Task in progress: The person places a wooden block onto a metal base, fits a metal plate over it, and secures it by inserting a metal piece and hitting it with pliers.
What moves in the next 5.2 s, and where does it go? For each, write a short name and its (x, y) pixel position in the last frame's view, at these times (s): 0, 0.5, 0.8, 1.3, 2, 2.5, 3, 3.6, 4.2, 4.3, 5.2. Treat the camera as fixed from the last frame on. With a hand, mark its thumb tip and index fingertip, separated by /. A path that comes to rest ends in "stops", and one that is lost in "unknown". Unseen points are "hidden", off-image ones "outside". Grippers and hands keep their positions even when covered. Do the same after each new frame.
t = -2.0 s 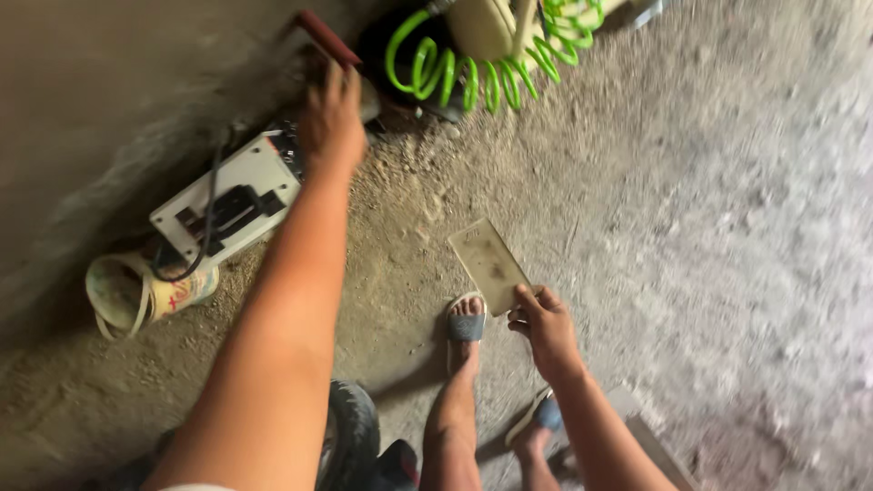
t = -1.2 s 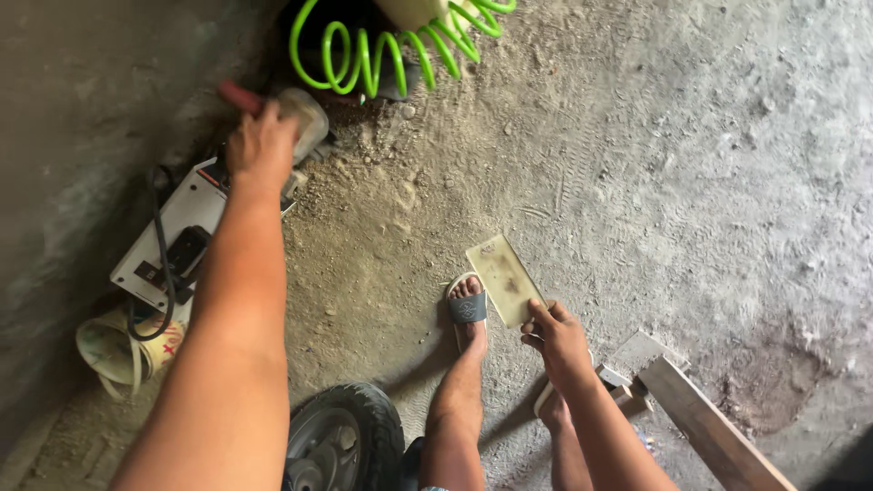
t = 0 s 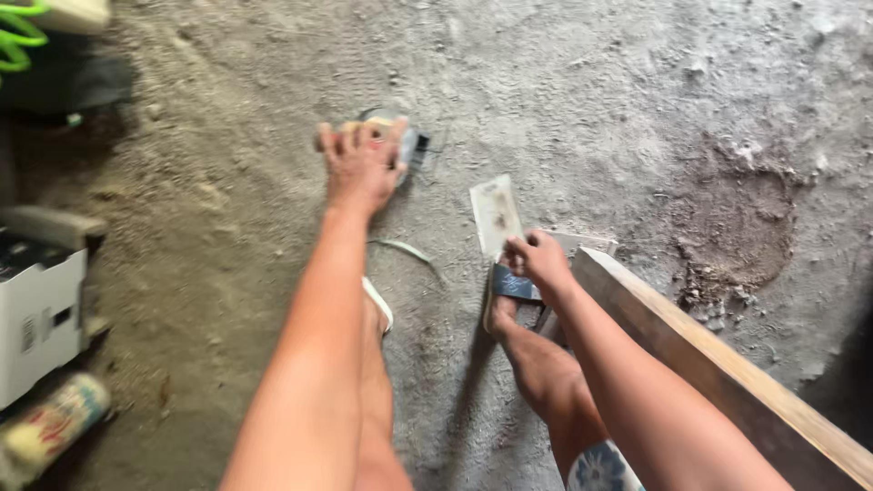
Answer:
screw press with red T-handle: (378, 142) (383, 155) (374, 153) (362, 178) (359, 176) (353, 168) (354, 175) (356, 168) (357, 160) (357, 166) (359, 159)
wooden block: (385, 132) (393, 151) (388, 154) (376, 179) (374, 210) (363, 227) (363, 227) (363, 227) (363, 227) (363, 227) (370, 201)
rectangular metal plate with slot: (496, 215) (470, 188) (466, 196) stops
rounded gray metal plate: (406, 147) (405, 165) (389, 179) (369, 195) (377, 214) (377, 214) (377, 214) (377, 214) (377, 214) (377, 214) (381, 206)
left hand: (396, 168)/(402, 119) (383, 168)/(379, 149) (373, 167)/(373, 149) (334, 157)/(312, 129) (380, 195)/(323, 146) (355, 182)/(344, 166) (352, 190)/(331, 171) (357, 189)/(324, 163) (351, 183)/(326, 154) (351, 184)/(325, 155) (369, 177)/(365, 170)
right hand: (510, 238)/(508, 246) (451, 200)/(464, 177) (391, 178)/(388, 115) (386, 191)/(382, 138) (370, 164)/(333, 159) (380, 176)/(379, 152) (376, 187)/(377, 164) (373, 190)/(371, 168) (368, 179)/(366, 151) (362, 181)/(365, 160) (381, 195)/(376, 139)

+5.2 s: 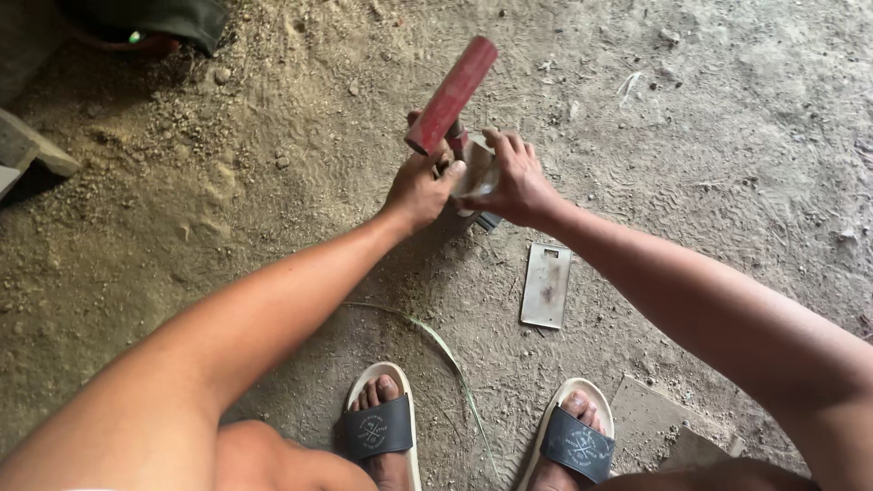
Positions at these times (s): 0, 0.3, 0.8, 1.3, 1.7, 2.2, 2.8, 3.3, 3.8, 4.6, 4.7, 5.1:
wooden block: (472, 170) (481, 169) (485, 174) (488, 172) (492, 169) (488, 174) (492, 174) (486, 177) (485, 177) (469, 181) (476, 183) (515, 190)
thin foil sheet with red print: hidden (496, 178) (502, 186) (502, 189) (504, 190) (509, 192) (510, 191) (509, 195) (506, 195) (462, 196) stops
rounded gray metal plate: (463, 213) (465, 212) (466, 216) (466, 218) (468, 218) (470, 218) (467, 218) (466, 221) (465, 219) (469, 174) stops
left hand: (464, 165)/(458, 160) (471, 163)/(451, 154) (481, 157)/(454, 159) (484, 155)/(462, 160) (482, 158)/(476, 158) (471, 155)/(457, 155) (474, 156)/(469, 148) (475, 155)/(460, 152) (485, 164)/(456, 163) (407, 137)/(414, 103) (404, 135)/(403, 90) (404, 176)/(392, 151)
right hand: (462, 208)/(488, 128) (474, 221)/(499, 138) (482, 220)/(504, 144) (484, 220)/(506, 147) (487, 213)/(511, 143) (489, 213)/(513, 148) (491, 212)/(514, 148) (488, 211)/(512, 144) (481, 214)/(506, 144) (466, 216)/(499, 128) (477, 224)/(507, 137) (520, 228)/(544, 149)

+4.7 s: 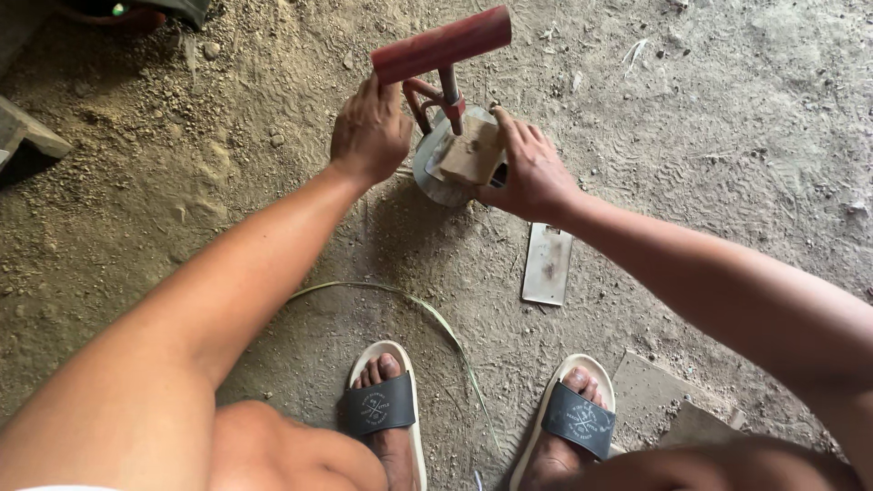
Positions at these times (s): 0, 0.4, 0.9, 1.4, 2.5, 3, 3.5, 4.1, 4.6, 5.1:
wooden block: (472, 151) (513, 158) (575, 151) (584, 158) stops
thin foil sheet with red print: (438, 161) (438, 161) (473, 160) (524, 176) (549, 204) (575, 176) (558, 192) (575, 204) (575, 224) (539, 262)
left hand: (398, 106)/(396, 57) (399, 150)/(388, 125) (450, 162)/(441, 155) (479, 172)/(473, 177) (512, 176)/(500, 207) (522, 181)/(526, 193) (506, 187)/(500, 203) (523, 194)/(524, 198) (520, 193)/(511, 208) (490, 217)/(474, 202)
right hand: (475, 198)/(505, 106) (519, 201)/(544, 118) (558, 177)/(615, 112) (516, 203)/(510, 208) (538, 229)/(533, 229) (571, 190)/(568, 147) (549, 200)/(551, 202) (556, 179)/(546, 180) (551, 200)/(541, 197) (540, 245)/(530, 247)

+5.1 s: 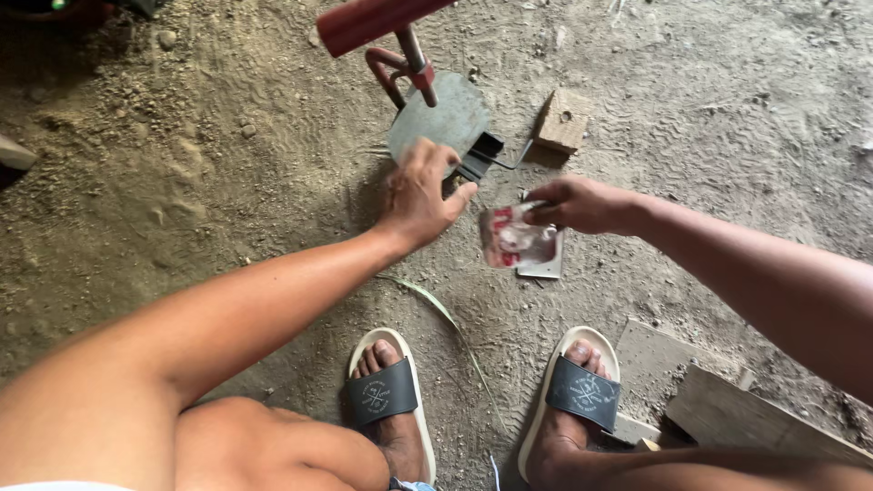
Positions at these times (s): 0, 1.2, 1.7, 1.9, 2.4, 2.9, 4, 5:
rectangular metal plate with slot: (544, 254) (544, 254) (544, 254) (544, 254) (544, 254) (544, 254) (540, 231) (491, 157)
thin foil sheet with red print: (516, 236) (535, 264) (537, 259) (539, 259) (538, 257) (537, 259) (463, 244) (410, 236)
rounded gray metal plate: (439, 123) (464, 184) (441, 124) (444, 120) (445, 118) (445, 120) (419, 124) (419, 124)
left hand: (472, 191)/(454, 176) (443, 242)/(439, 170) (456, 175)/(407, 116) (460, 175)/(413, 117) (457, 166)/(422, 110) (461, 168)/(417, 117) (449, 243)/(447, 235) (406, 229)/(420, 215)
right hand: (528, 217)/(517, 219) (532, 250)/(519, 240) (532, 245)/(523, 235) (532, 244)/(523, 235) (533, 240)/(525, 233) (532, 241)/(523, 234) (545, 255)/(547, 183) (532, 121)/(517, 110)

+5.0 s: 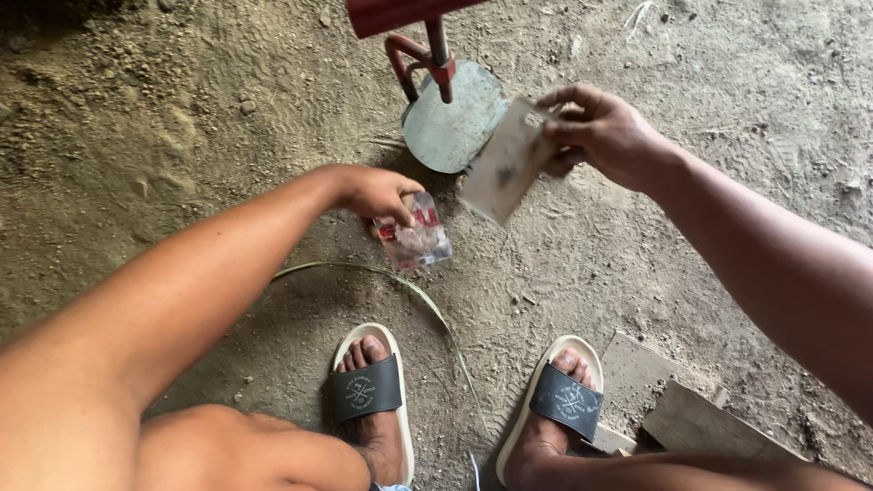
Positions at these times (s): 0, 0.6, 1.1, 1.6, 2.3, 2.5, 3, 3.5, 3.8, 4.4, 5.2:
rectangular metal plate with slot: (509, 161) (462, 113) (456, 100) (463, 110) (463, 117) (453, 120) (451, 119) (443, 118) (447, 119) (429, 123) (450, 111)
thin foil sheet with red print: (413, 233) (399, 207) (423, 167) (480, 170) (531, 67) (504, 87) (522, 59) (525, 70) (507, 82) (451, 112) (508, 118)
rounded gray metal plate: (453, 119) (453, 119) (453, 119) (425, 104) (484, 127) (476, 138) (481, 124) (469, 134) (470, 137) (457, 150) (465, 135)
left hand: (410, 225)/(424, 212) (394, 201)/(397, 186) (413, 152)/(422, 146) (433, 137)/(420, 135) (461, 180)/(422, 119) (457, 184)/(414, 117) (445, 180)/(410, 130) (437, 170)/(397, 116) (447, 171)/(412, 122) (447, 175)/(436, 126) (461, 171)/(425, 112)
right hand: (552, 129)/(537, 116) (511, 88)/(506, 60) (499, 100)/(499, 89) (504, 163)/(502, 167) (553, 91)/(546, 77) (532, 124)/(518, 107) (552, 96)/(539, 87) (549, 102)/(551, 91) (537, 118)/(540, 99) (484, 129)/(474, 124) (543, 111)/(537, 105)

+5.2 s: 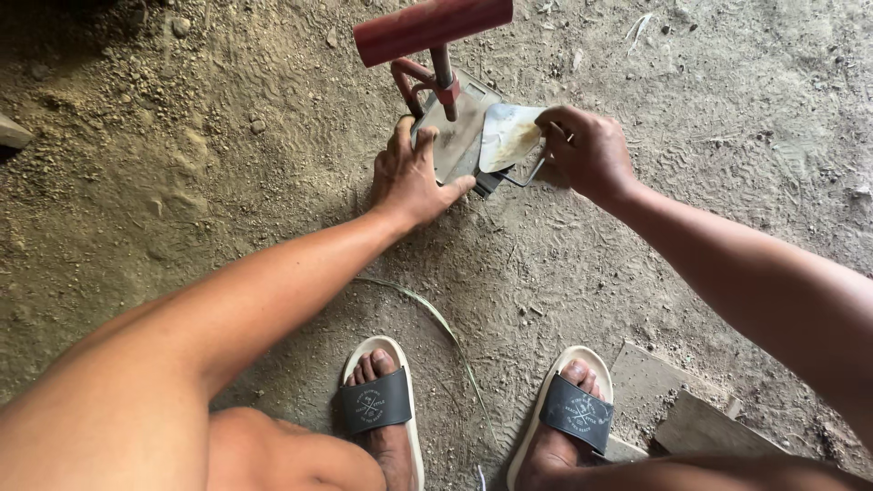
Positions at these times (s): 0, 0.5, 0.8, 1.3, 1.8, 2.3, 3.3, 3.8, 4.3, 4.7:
wooden block: (551, 169) (551, 169) (551, 169) (551, 169) (551, 169) (551, 169) (573, 141) (580, 133) (610, 116) (620, 133)
rectangular metal plate with slot: (454, 131) (464, 133) (462, 133) (498, 170) (471, 211) (446, 144) (460, 119) (466, 116) (466, 115) (480, 123)
thin foil sheet with red print: (511, 136) (552, 132) (555, 130) (562, 132) (477, 133) (499, 145) (506, 128) hidden hidden hidden
rounded gray metal plate: (469, 157) (485, 150) (487, 148) (515, 202) (489, 241) (467, 166) (483, 138) (490, 133) (490, 132) (498, 141)
left hand: (465, 189)/(430, 132) (473, 188)/(431, 131) (468, 191)/(429, 130) (483, 236)/(478, 175) (461, 267)/(453, 213) (455, 205)/(426, 150) (477, 181)/(448, 125) (479, 182)/(446, 126) (462, 170)/(439, 133) (470, 167)/(441, 117)
right hand: (546, 129)/(540, 123) (590, 127)/(581, 123) (591, 129)/(584, 123) (589, 142)/(585, 134) (515, 137)/(510, 131) (497, 148)/(495, 144) (532, 145)/(531, 130) (568, 185)/(602, 106) (629, 115)/(575, 131) (636, 128)/(576, 140)

